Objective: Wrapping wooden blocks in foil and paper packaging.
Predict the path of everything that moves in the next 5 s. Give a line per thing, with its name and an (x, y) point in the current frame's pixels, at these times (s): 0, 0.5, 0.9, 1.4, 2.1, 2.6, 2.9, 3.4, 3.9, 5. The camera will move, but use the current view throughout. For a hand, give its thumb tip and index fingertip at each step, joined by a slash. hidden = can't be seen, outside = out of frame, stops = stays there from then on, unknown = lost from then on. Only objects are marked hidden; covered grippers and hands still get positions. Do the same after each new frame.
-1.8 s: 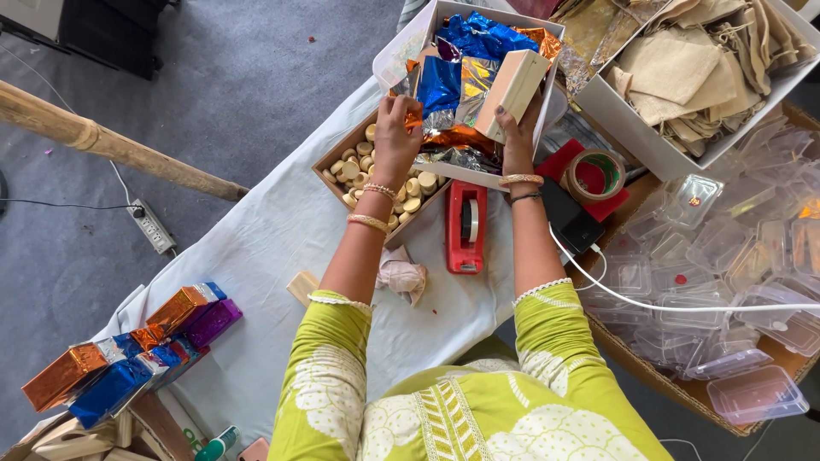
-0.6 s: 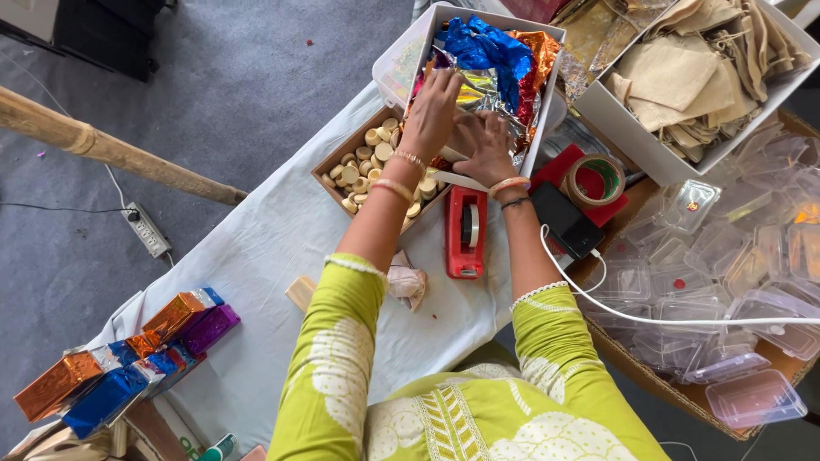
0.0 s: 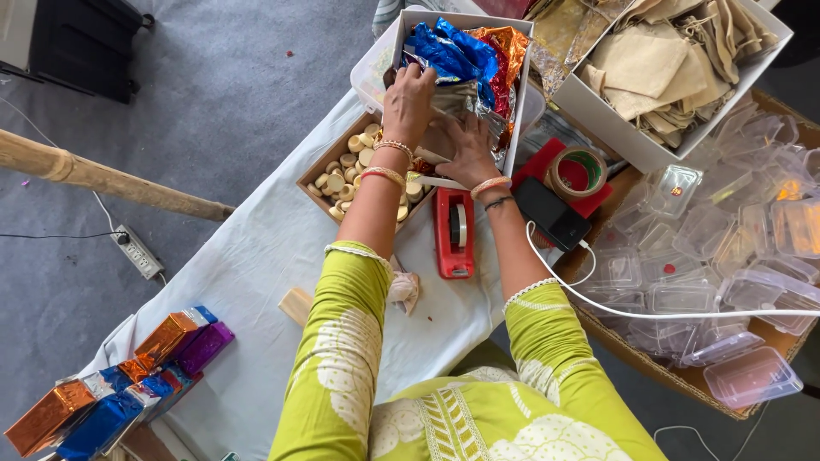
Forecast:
large wooden block: (438, 137) (434, 129) (447, 136) (463, 144) stops
blue and silver foil sheet: (451, 95) (448, 71) (428, 92) (399, 189) (279, 332) (276, 351) (290, 364) (307, 364) (309, 424) (354, 258)
blue and silver foil sheet: hidden hidden hidden hidden hidden hidden hidden hidden (339, 293) (421, 193)
left hand: (430, 90)/(431, 80) (415, 45)/(407, 37) (395, 39)/(374, 60) (348, 175)/(348, 164) (277, 337)/(254, 350) (260, 333)/(255, 348) (291, 339)/(278, 348) (290, 357)/(280, 346) (289, 398)/(280, 399) (374, 185)/(376, 164)
right hand: (440, 168)/(434, 119) (441, 165)/(443, 119) (439, 160)/(455, 140) (489, 174)/(483, 159) (294, 327)/(283, 277) (293, 329)/(295, 322) (292, 347)/(284, 341) (304, 333)/(303, 327) (368, 261)/(365, 254) (474, 141)/(465, 144)

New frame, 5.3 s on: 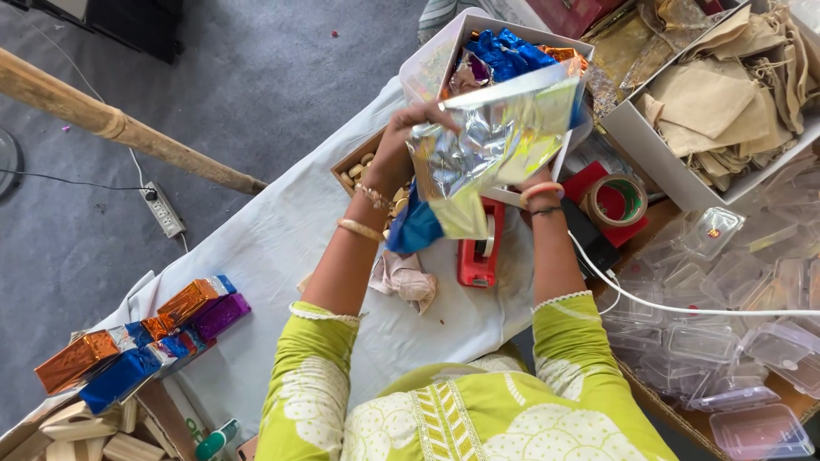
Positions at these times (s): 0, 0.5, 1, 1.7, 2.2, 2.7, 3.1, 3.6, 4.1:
large wooden block: (513, 135) (535, 117) (510, 84) (472, 127) stops
blue and silver foil sheet: (415, 225) (456, 191) (453, 213) (370, 281) (301, 321) (310, 338) (340, 310) (331, 315) (325, 339)
blue and silver foil sheet: (493, 141) (501, 96) (473, 107) hidden hidden hidden hidden hidden hidden
left hand: (442, 132)/(451, 132) (455, 134)/(478, 122) (458, 143)/(467, 137) (338, 225)/(333, 210) (256, 322)/(252, 317) (264, 349)/(257, 348) (325, 372)/(319, 367) (313, 323)/(312, 316) (300, 330)/(294, 331)
right hand: (506, 140)/(512, 128) (509, 139)/(547, 96) (495, 114)/(535, 66) (369, 248)/(362, 210) (308, 266)/(299, 264) (328, 281)/(324, 278) (311, 274)/(306, 268) (315, 280)/(309, 267) (331, 292)/(328, 282)

